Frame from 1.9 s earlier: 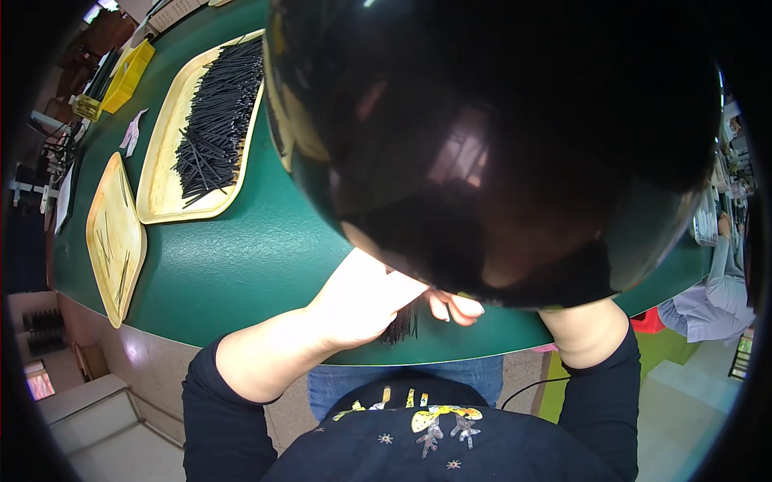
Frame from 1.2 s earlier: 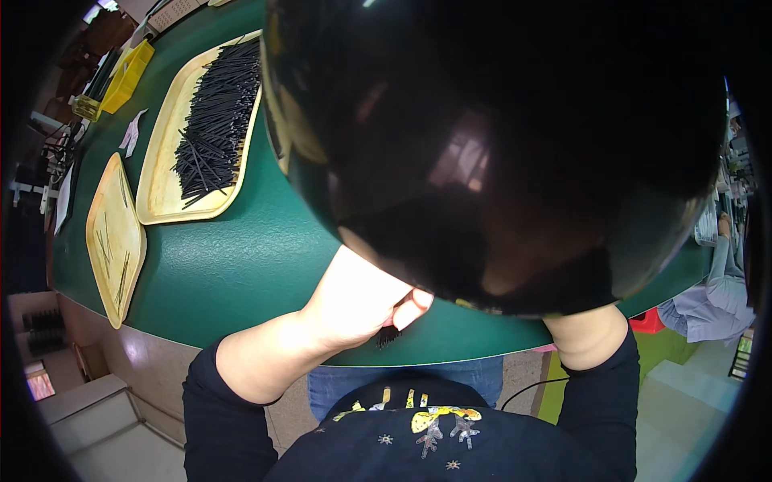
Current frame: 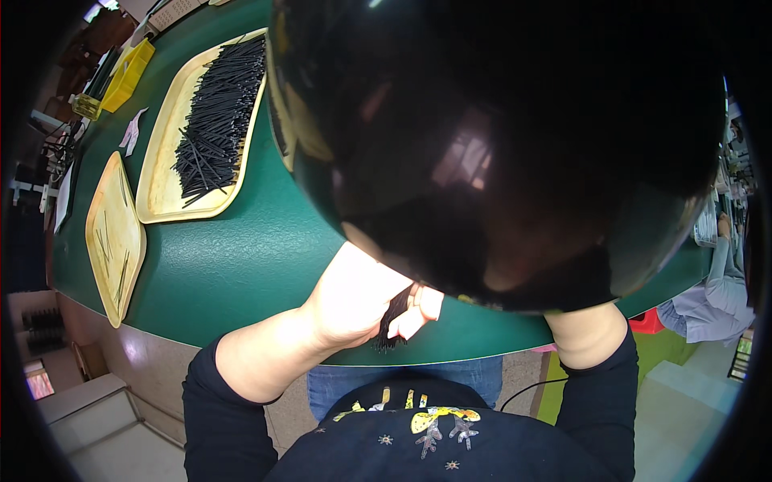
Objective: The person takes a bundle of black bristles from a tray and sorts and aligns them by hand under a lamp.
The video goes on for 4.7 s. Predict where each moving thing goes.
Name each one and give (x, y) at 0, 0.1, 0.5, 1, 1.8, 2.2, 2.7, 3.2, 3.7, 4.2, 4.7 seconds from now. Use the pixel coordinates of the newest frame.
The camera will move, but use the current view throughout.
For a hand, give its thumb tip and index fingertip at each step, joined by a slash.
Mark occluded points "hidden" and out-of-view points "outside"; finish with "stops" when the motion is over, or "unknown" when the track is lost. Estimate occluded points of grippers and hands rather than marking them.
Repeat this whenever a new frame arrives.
bundle of black bristles: (394, 310) (395, 310) (393, 314) (388, 315) (385, 335) (382, 312) (386, 317) (385, 265) (389, 313) (384, 321) (378, 337)
left hand: (414, 270)/(430, 300) (414, 270)/(433, 300) (403, 264)/(435, 282) (414, 276)/(425, 302) (417, 279)/(417, 312) (404, 264)/(413, 292) (405, 263)/(426, 293) (416, 273)/(412, 311) (408, 262)/(428, 295) (410, 275)/(440, 294) (421, 279)/(421, 319)
right hand: (479, 258)/(495, 140) (476, 254)/(497, 139) (461, 237)/(491, 174) (455, 254)/(450, 237) (446, 255)/(445, 222) (460, 237)/(495, 151) (464, 276)/(496, 160) (481, 269)/(508, 138) (475, 267)/(478, 225) (466, 257)/(465, 229) (434, 264)/(443, 261)

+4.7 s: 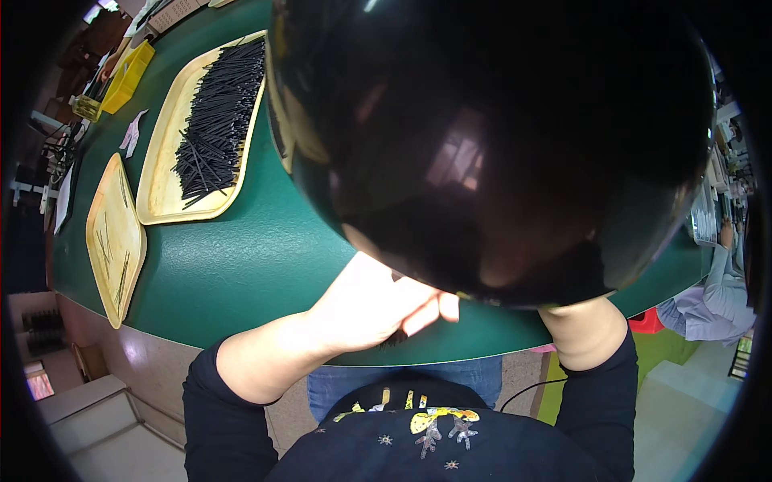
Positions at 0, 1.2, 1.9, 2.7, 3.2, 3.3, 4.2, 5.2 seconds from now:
bundle of black bristles: (396, 335) (391, 334) (438, 310) (400, 323) (439, 307) (439, 309) (407, 316) (347, 234)
left hand: (438, 278)/(438, 316) (418, 271)/(428, 302) (455, 269)/(468, 300) (417, 289)/(403, 336) (445, 278)/(451, 308) (446, 276)/(461, 300) (409, 267)/(419, 261) (377, 205)/(391, 226)
right hand: (453, 262)/(460, 259) (474, 247)/(500, 175) (490, 262)/(497, 257) (480, 265)/(483, 255) (493, 258)/(493, 258) (491, 259)/(493, 259) (528, 202)/(511, 219) (454, 190)/(454, 183)

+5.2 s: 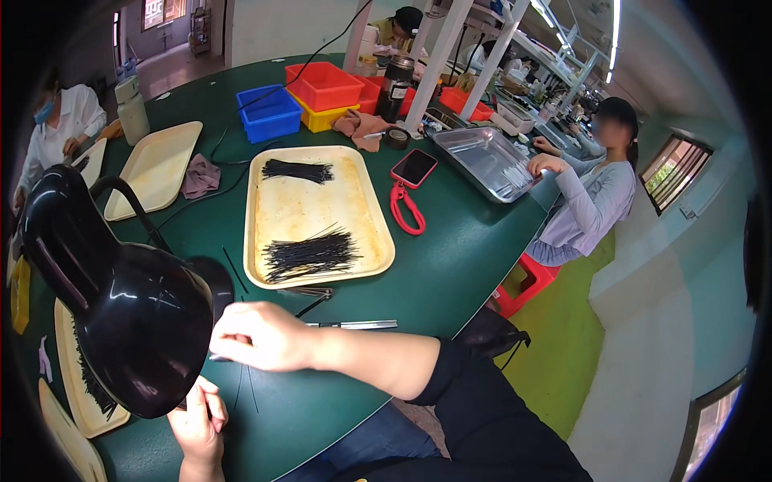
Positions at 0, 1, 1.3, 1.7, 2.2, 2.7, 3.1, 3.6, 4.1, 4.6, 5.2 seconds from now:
bundle of black bristles: (183, 404) (211, 416) (198, 390) (191, 401) (195, 399) (203, 411) (231, 435) (229, 433) (225, 426) (215, 414) (238, 431)
left hand: (189, 380)/(206, 388) (167, 382)/(191, 393) (208, 381)/(228, 401) (209, 382)/(221, 394) (215, 388)/(227, 405) (216, 394)/(232, 402) (222, 397)/(233, 401) (223, 399)/(232, 403) (229, 398)/(242, 410) (234, 407)/(245, 419) (229, 398)/(247, 406)
right hand: (221, 349)/(223, 342) (227, 386)/(207, 385) (211, 377)/(210, 373) (209, 380)/(209, 374) (226, 379)/(206, 357) (232, 382)/(206, 349) (251, 355)/(235, 343) (247, 398)/(207, 314) (255, 415)/(204, 318) (244, 404)/(204, 321) (237, 394)/(194, 321)

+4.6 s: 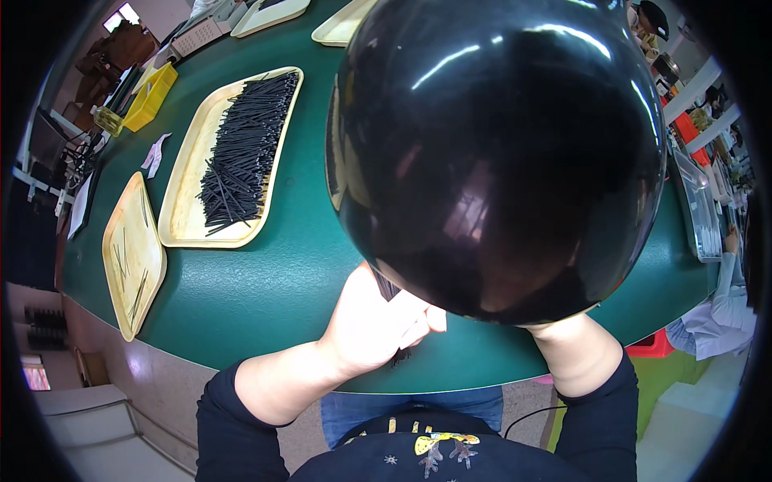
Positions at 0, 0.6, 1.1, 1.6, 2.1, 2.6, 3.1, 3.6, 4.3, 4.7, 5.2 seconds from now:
bundle of black bristles: (392, 295) (411, 329) (415, 344) (409, 355) (401, 350) (405, 327) stops
left hand: (425, 299)/(432, 320) (427, 286)/(445, 306) (441, 287)/(467, 315) (443, 311)/(443, 332) (415, 307)/(389, 341) (410, 300)/(399, 328) (419, 297)/(434, 327) (436, 295)/(444, 327) (422, 297)/(435, 330) (425, 290)/(435, 319) (426, 292)/(435, 317)
right hand: (455, 305)/(472, 182) (465, 292)/(460, 174) (465, 280)/(471, 169) (461, 259)/(468, 145) (475, 289)/(480, 174) (484, 299)/(486, 186) (455, 314)/(472, 204) (451, 319)/(479, 185) (475, 341)/(474, 193) (462, 322)/(466, 215) unknown

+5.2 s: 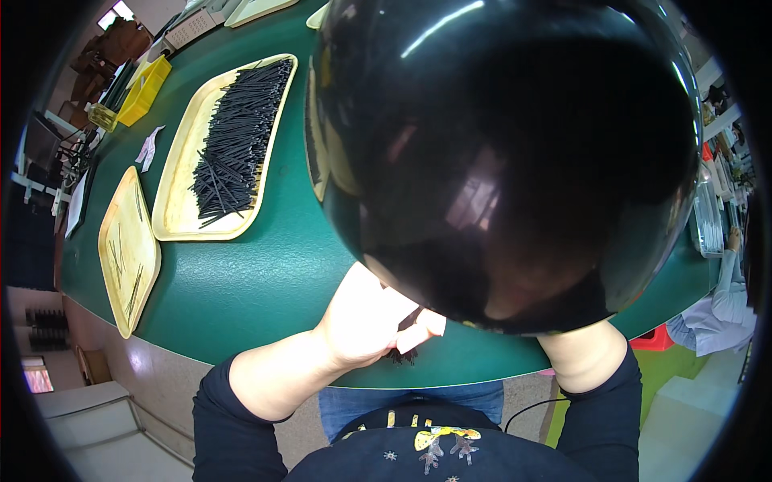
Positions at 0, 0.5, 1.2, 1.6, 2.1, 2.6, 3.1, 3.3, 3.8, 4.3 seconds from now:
bundle of black bristles: (407, 323) (412, 342) (402, 338) (402, 333) (377, 278) (377, 277) (405, 320) (405, 319) (377, 266) (400, 308)
left hand: (422, 283)/(432, 309) (436, 290)/(458, 311) (429, 301)/(412, 320) (420, 299)/(406, 333) (418, 290)/(418, 238) (412, 285)/(418, 309) (421, 274)/(434, 306) (417, 276)/(433, 304) (415, 274)/(419, 299) (426, 268)/(422, 308)

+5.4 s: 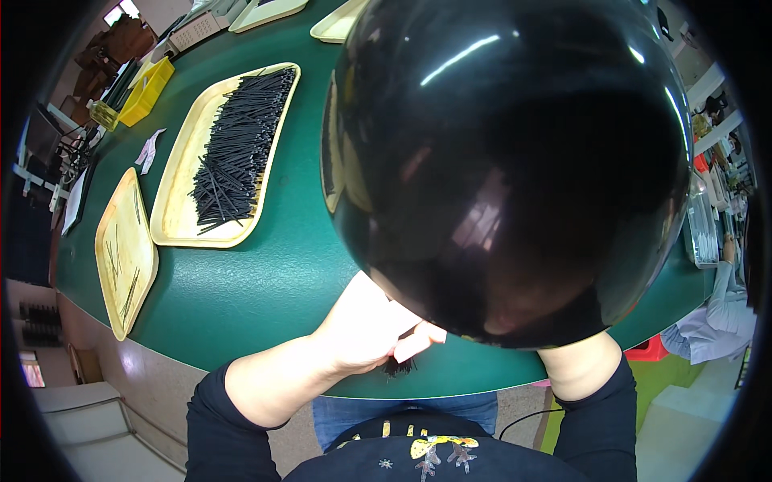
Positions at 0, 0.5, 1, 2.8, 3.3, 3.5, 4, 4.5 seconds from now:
bundle of black bristles: (402, 349) (406, 340) (410, 338) (406, 332) (389, 345) (391, 344) (397, 332) (378, 289)
left hand: (427, 304)/(419, 330) (434, 312)/(444, 336) (427, 316)/(431, 314) (436, 309)/(425, 332) (421, 322)/(441, 278) (427, 301)/(442, 266) (432, 281)/(426, 306) (420, 273)/(420, 281)
right hand: (453, 252)/(435, 164) (484, 189)/(461, 124) (519, 201)/(480, 159) (465, 277)/(456, 196) (453, 266)/(452, 196) (451, 262)/(450, 198) (456, 249)/(444, 222) (449, 250)/(447, 251)

